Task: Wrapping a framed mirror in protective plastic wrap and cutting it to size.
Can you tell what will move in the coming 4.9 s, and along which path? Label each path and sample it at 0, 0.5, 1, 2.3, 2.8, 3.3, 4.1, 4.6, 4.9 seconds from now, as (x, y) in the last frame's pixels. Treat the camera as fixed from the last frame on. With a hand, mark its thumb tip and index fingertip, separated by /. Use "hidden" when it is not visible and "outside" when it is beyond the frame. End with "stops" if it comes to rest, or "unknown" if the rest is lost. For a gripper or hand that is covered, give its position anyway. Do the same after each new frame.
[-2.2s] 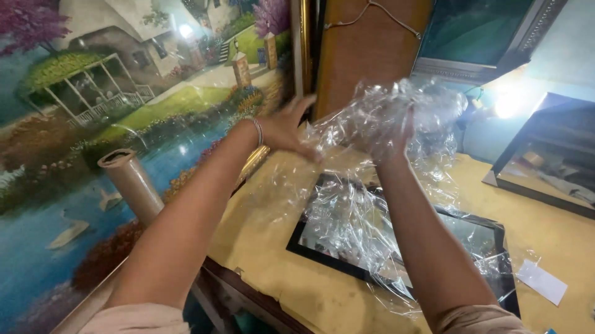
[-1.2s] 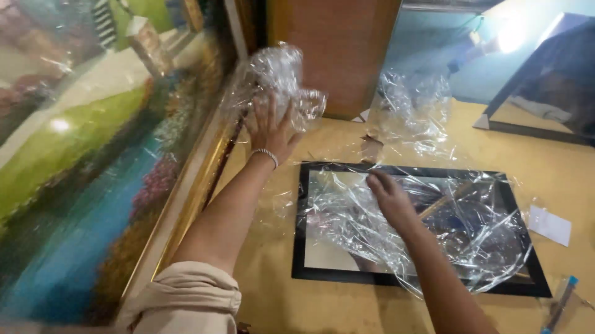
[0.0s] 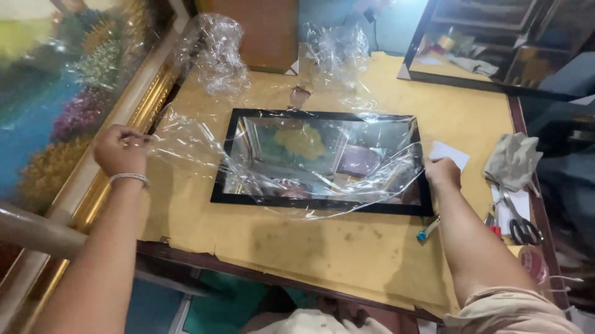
clear plastic wrap sheet: (302, 181) (303, 117) (299, 100) (314, 162) (306, 162) (316, 136) (314, 141) (300, 164) (304, 161)
slim tool with blue ends: (429, 230) (429, 230) (429, 230) (531, 198) (491, 181) (496, 201) stops
left hand: (124, 146)/(139, 135) (91, 92)/(106, 84) (93, 94)/(105, 89) (233, 179)/(218, 163) (182, 183)/(160, 191) (155, 146)/(157, 139) (133, 170)/(125, 162) (221, 179)/(209, 169) (225, 175)/(212, 174)
right hand: (426, 152)/(431, 164) (511, 110)/(511, 100) (537, 152)/(537, 149) (527, 211)/(538, 214) (471, 188)/(486, 187) (527, 153)/(525, 152) (540, 184)/(538, 189) (431, 183)/(437, 178) (417, 184)/(428, 184)

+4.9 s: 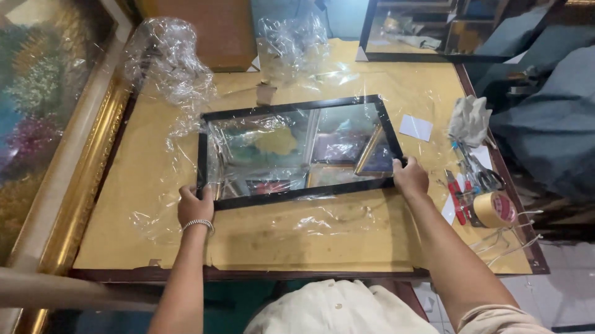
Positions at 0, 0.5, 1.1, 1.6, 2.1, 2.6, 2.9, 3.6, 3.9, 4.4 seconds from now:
black-framed mirror: (297, 151) (283, 170) (279, 175) (285, 172) stops
clear plastic wrap sheet: (286, 160) (273, 175) (266, 182) (269, 173) (279, 159) (279, 161) (278, 164) (271, 175) (267, 173) (275, 183)
left hand: (209, 188)/(195, 190) (185, 208)/(172, 212) (177, 200)/(157, 186) (149, 142)/(143, 145) (118, 106)/(112, 102) (212, 150)/(197, 131) (182, 159)/(169, 149) (109, 181)/(105, 182) (219, 191)/(209, 174) (182, 222)/(165, 208)
right hand: (395, 161)/(403, 160) (383, 187)/(392, 182) (362, 172)/(377, 160) (347, 126)/(362, 121) (359, 116)/(372, 109) (331, 130)/(341, 116) (348, 130)/(358, 117) (342, 151)/(356, 136) (296, 198)/(300, 174) (375, 200)/(386, 181)

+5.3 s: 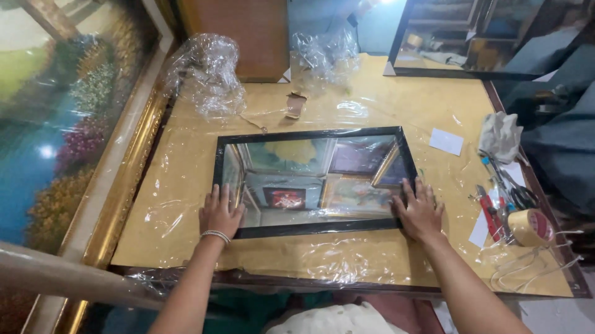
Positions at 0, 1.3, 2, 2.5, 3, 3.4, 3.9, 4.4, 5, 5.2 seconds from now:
clear plastic wrap sheet: (309, 186) (250, 157) (274, 155) (313, 169) (306, 175) (309, 178) (303, 186) (307, 183) (313, 184) (314, 184)
left hand: (237, 204)/(226, 186) (242, 172)/(223, 155) (244, 173)/(223, 155) (246, 180)/(216, 156) (231, 169)/(211, 152) (228, 205)/(208, 185) (211, 227)/(195, 209) (288, 202)/(280, 180) (224, 177)/(216, 181) (221, 172)/(216, 180)
right hand: (395, 194)/(406, 179) (217, 88)/(208, 82) (236, 88)/(234, 87) (361, 159)/(370, 144) (394, 182)/(408, 169) (400, 195)/(414, 182) (390, 207)/(403, 192) (311, 201)/(317, 180) (403, 165)/(412, 156) (412, 162)/(416, 160)

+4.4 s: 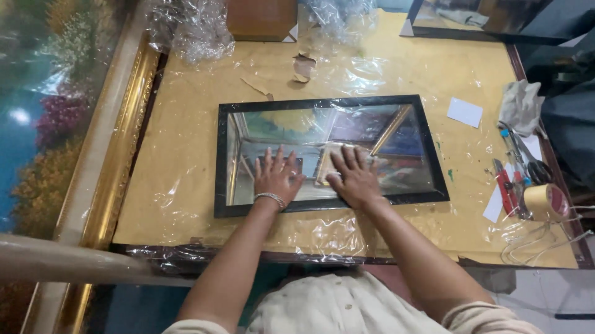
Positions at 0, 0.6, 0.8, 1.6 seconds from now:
left hand: (300, 178)/(291, 154) (226, 149)/(217, 154) (223, 144)/(218, 153) (223, 145)/(215, 150)
right hand: (326, 177)/(331, 154) (418, 137)/(427, 128) (426, 134)/(430, 132) (431, 128)/(430, 128)

